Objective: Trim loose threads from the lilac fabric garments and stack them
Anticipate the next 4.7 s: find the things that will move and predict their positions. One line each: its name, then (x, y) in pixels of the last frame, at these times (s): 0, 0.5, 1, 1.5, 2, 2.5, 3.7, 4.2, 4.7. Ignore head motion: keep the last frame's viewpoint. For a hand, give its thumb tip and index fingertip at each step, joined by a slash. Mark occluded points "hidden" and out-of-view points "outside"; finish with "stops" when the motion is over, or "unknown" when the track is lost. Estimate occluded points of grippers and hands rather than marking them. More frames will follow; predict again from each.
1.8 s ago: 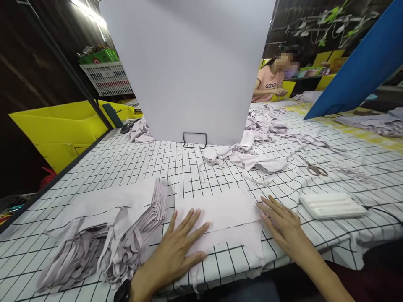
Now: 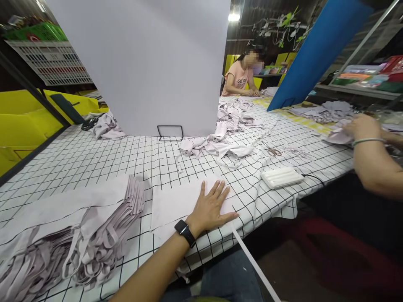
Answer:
lilac strapped garment: (186, 206) (186, 206) (191, 204) (190, 199) (189, 198) (188, 197) (193, 202) (190, 204) (190, 207)
orange-handled thread snips: hidden (257, 257) (241, 237) (227, 222) (222, 213) (221, 211) hidden hidden hidden
left hand: (238, 214)/(231, 188) (226, 200)/(225, 182) (220, 217)/(225, 215) (210, 204)/(213, 209) (211, 201)/(213, 209) (211, 201)/(213, 209) (162, 221)/(169, 216) (182, 243)/(183, 231) (176, 237)/(183, 228)

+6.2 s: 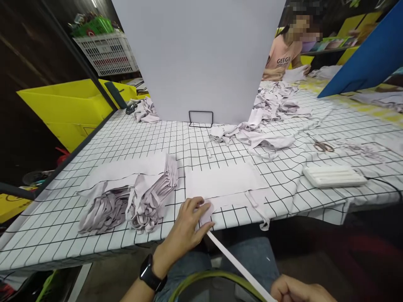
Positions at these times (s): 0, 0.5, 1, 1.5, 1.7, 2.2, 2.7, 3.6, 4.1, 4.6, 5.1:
orange-handled thread snips: hidden (260, 237) (241, 222) (228, 212) (225, 207) (224, 204) (223, 205) hidden hidden hidden hidden
left hand: (211, 221)/(213, 204) (209, 220)/(212, 205) (212, 205)/(218, 202) (209, 193)/(215, 197) (210, 192)/(215, 197) (211, 196)/(214, 203) (210, 196)/(215, 204) (208, 194)/(212, 203) (201, 198)/(210, 202) (192, 190)/(197, 194) (191, 174)/(193, 172)

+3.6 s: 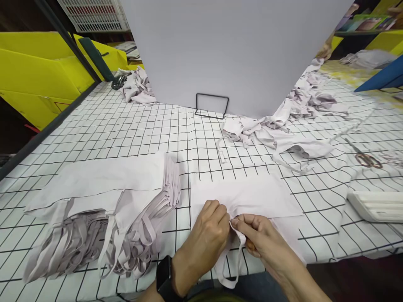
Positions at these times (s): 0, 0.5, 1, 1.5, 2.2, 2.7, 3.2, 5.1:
lilac strapped garment: (244, 204) (242, 207) (243, 206) (239, 205) (323, 219) hidden outside (97, 180)
lilac strapped garment: (240, 128) (240, 128) (240, 128) (240, 128) (240, 128) (240, 128) (240, 128) (250, 126)
left hand: (222, 220)/(227, 234) (214, 228)/(226, 235) (200, 213)/(207, 218) (198, 186)/(200, 181) (226, 194)/(212, 186) (114, 292)/(128, 279) unknown
right hand: (227, 219)/(241, 236) (240, 226)/(255, 254) (280, 179)/(282, 182) (287, 178)/(288, 182) outside unknown

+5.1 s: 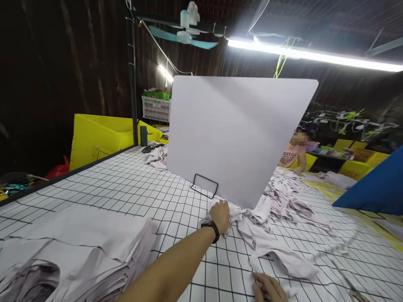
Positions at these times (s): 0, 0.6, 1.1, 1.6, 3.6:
lilac strapped garment: (232, 214) (231, 273) outside outside outside
left hand: (231, 216)/(228, 209) (237, 258)/(228, 271) (192, 279)/outside outside outside

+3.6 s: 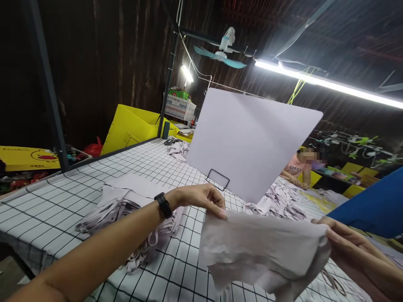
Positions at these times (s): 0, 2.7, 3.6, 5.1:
lilac strapped garment: (264, 250) outside (211, 258) (216, 256)
left hand: (230, 224)/(218, 220) (204, 245)/(203, 237) (262, 293)/(265, 282) (270, 296)/(274, 274)

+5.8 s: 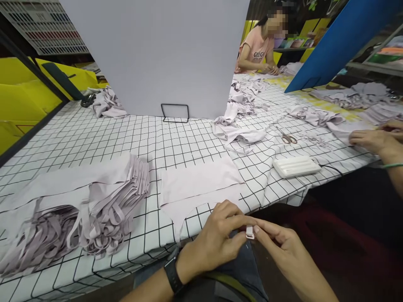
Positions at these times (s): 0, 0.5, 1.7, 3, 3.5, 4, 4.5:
orange-handled thread snips: hidden hidden (233, 195) hidden hidden hidden (237, 284)
left hand: (248, 229)/(260, 228) (244, 212)/(247, 221) (221, 185)/(223, 192) (178, 199)/(187, 194) (188, 218)/(189, 201) (192, 219)/(190, 201) (188, 216)/(191, 202)
right hand: (249, 225)/(237, 216) (244, 229)/(236, 221) (226, 178)/(230, 193) (209, 245)/(209, 241) (175, 252)/(180, 250) unknown

